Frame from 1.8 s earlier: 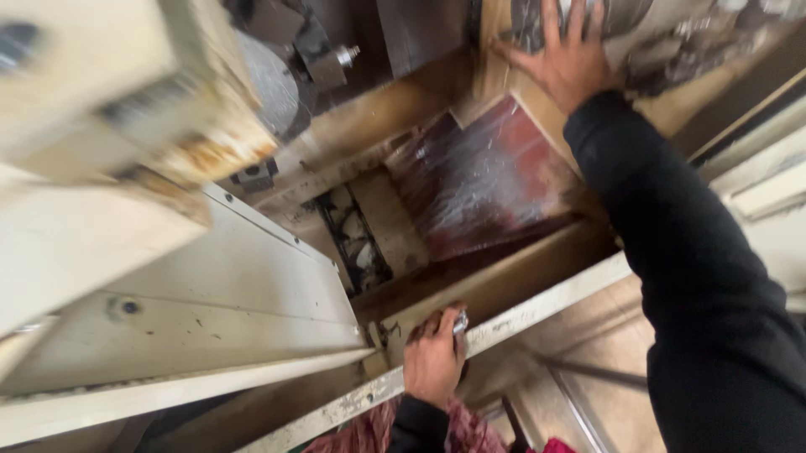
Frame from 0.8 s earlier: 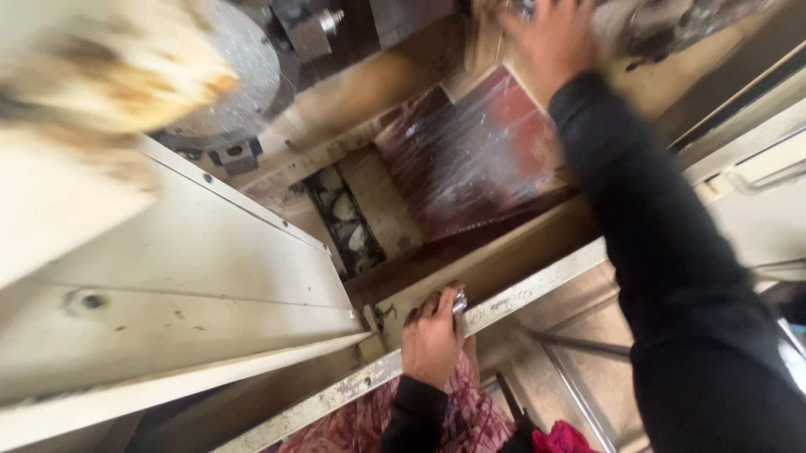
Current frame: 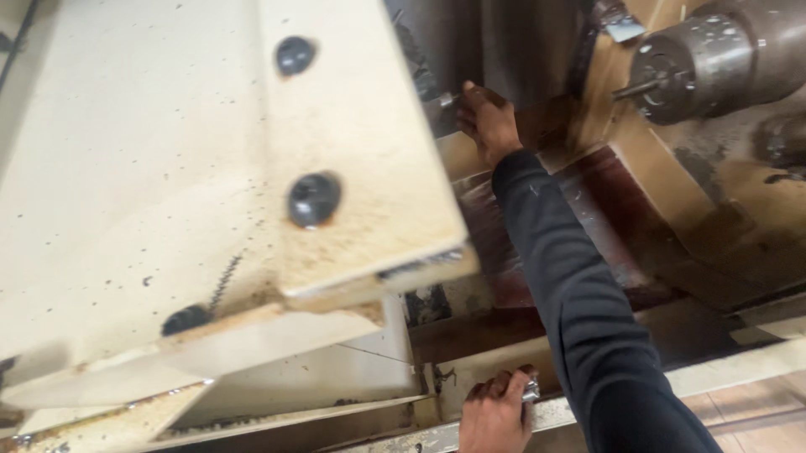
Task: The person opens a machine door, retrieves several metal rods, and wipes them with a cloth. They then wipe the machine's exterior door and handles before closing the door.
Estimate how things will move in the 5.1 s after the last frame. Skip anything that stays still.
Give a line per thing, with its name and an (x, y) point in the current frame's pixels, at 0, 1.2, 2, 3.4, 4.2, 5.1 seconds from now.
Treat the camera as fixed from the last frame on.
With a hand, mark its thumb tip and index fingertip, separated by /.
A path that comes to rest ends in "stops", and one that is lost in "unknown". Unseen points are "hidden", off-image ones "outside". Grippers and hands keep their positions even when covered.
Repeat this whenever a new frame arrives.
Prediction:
cream sliding machine door with short handle: hidden outside outside (391, 395) (480, 384) (572, 405)
shiny steel rod: (530, 393) (538, 379) (530, 388) outside outside outside
shiny steel rod: (531, 384) (540, 371) (536, 382) hidden hidden outside
left hand: (523, 400)/(528, 371) (533, 386)/(533, 360) (536, 390)/(541, 368) outside outside outside
right hand: (469, 73)/(465, 77) outside outside (438, 359)/(446, 349) (417, 385)/(423, 379) (493, 386)/(491, 395)

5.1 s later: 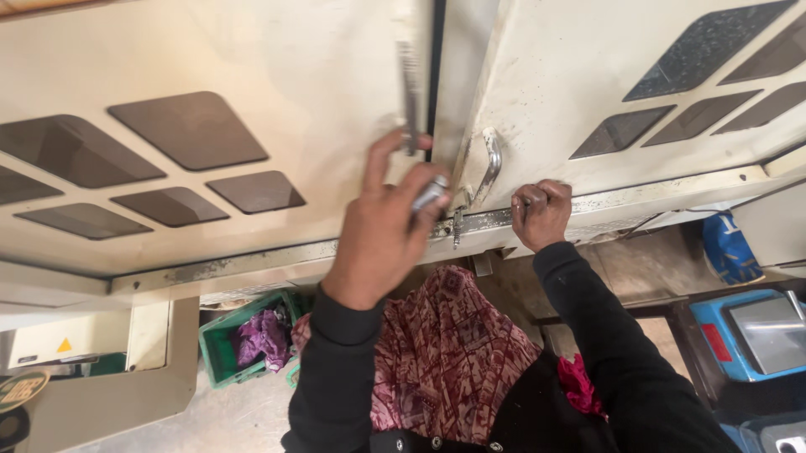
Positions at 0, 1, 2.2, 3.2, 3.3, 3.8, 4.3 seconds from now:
cream sliding machine door with long handle: (214, 138) (395, 155) (473, 184) stops
shiny steel rod: (428, 198) (392, 188) (505, 211) stops
shiny steel rod: (435, 187) (398, 176) (667, 337) (782, 359) (781, 359) (797, 354) outside
left hand: (440, 197)/(439, 177) (421, 167)/(413, 156) (512, 221)/(519, 208) (508, 214)/(517, 201) stops
right hand: (513, 185)/(517, 182) (485, 210)/(486, 194) (653, 335)/(636, 327) (741, 354)/(765, 359) (740, 354)/(764, 361) (751, 348)/(778, 356) (764, 343)/(796, 348)

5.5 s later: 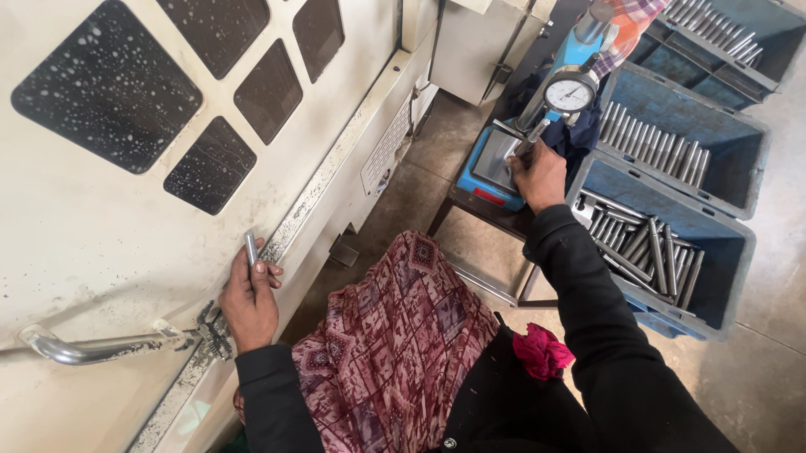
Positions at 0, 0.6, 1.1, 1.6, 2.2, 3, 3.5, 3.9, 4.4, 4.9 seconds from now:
shiny steel rod: (253, 257) (253, 255) (254, 256) (257, 256) (253, 255) (351, 294) (454, 223) (519, 168) (521, 162) (524, 158)
shiny steel rod: (530, 141) (524, 160) (528, 149) (534, 142) (531, 138) (365, 298) (297, 291) (245, 274) stops
left hand: (260, 259)/(258, 239) (260, 259)/(258, 239) (260, 260)/(258, 239) (263, 261)/(261, 239) (259, 260)/(259, 239) (332, 289)/(355, 276) (312, 276)/(318, 264) (259, 259)/(265, 250) stops
right hand: (511, 159)/(524, 147) (505, 179)/(514, 173) (509, 170)/(521, 162) (513, 162)/(531, 155) (508, 157)/(523, 148) (382, 318)/(382, 306) (449, 237)/(450, 228) (503, 175)/(515, 167) stops

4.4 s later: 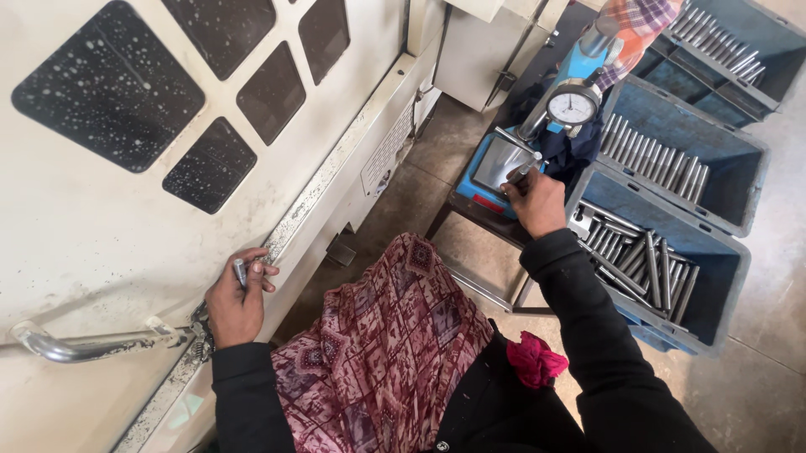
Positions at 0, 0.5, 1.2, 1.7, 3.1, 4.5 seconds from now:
shiny steel rod: (523, 171) (526, 167) (533, 149) (532, 146) (536, 172) (534, 151)
right hand: (504, 185)/(516, 181) (508, 181)/(521, 177) (513, 167)/(529, 161) (512, 164)/(526, 159) (524, 177)/(536, 164) (514, 169)/(534, 168)

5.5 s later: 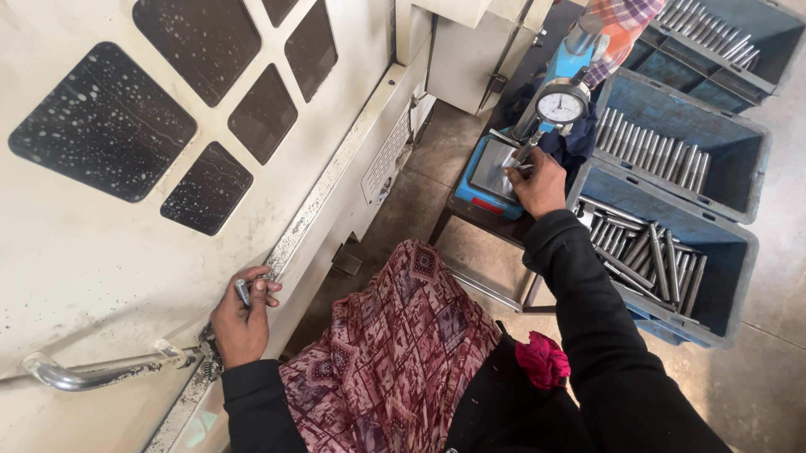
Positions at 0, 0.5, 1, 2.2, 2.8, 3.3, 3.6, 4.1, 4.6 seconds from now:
shiny steel rod: (525, 154) (542, 185) (474, 247) (445, 327) (600, 212) (581, 227) (596, 224) (405, 369) (383, 358)
shiny steel rod: (244, 294) (241, 297) (246, 319) (433, 313) (594, 215) (575, 233) (591, 232) (418, 376) (422, 340)
flat metal snap gauge: hidden (576, 236) (576, 236) (576, 236) (576, 236) (570, 239) (582, 215) (396, 347) (367, 367)
left hand: (262, 277)/(266, 269) (260, 278)/(263, 270) (247, 288)/(260, 280) (442, 314)/(440, 296) (401, 333)/(402, 313) (388, 339)/(390, 323) (380, 342)/(386, 330) (374, 347)/(391, 327) (350, 346)/(365, 342)
right hand: (508, 171)/(519, 156) (523, 191)/(515, 190) (452, 258)/(443, 249) (447, 348)/(431, 345) (590, 231)/(593, 223) (571, 239)/(590, 227) (591, 249)/(601, 231) (422, 353)/(403, 341) (407, 358)/(396, 346)

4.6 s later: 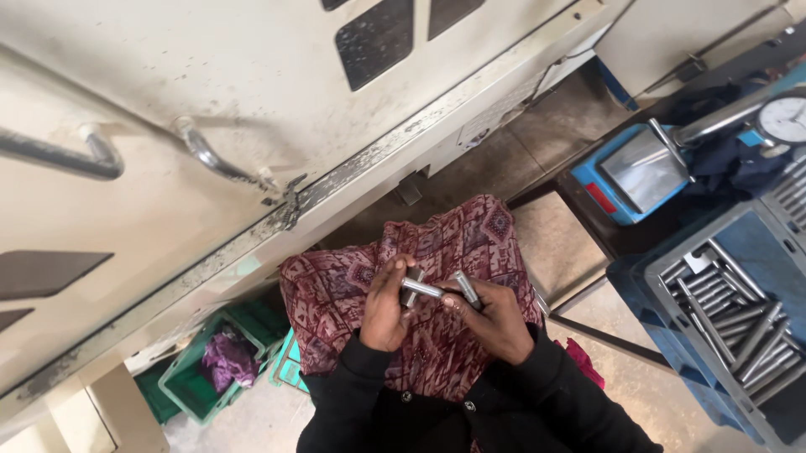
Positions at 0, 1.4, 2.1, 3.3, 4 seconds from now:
shiny steel rod: (424, 289) (409, 299) (424, 305) (431, 297) (430, 299)
shiny steel rod: (469, 292) (443, 296) (425, 278) (435, 286) (437, 289)
flat metal snap gauge: (411, 289) (414, 306) (419, 315) (407, 306) (408, 306)
left hand: (398, 264)/(413, 268) (404, 272)/(423, 287) (420, 284)/(425, 291) (395, 271)/(415, 276) (398, 269)/(418, 278)
right hand: (447, 301)/(441, 285) (428, 313)/(428, 310) (432, 300)/(429, 284) (419, 317)/(428, 299) (419, 315)/(428, 298)

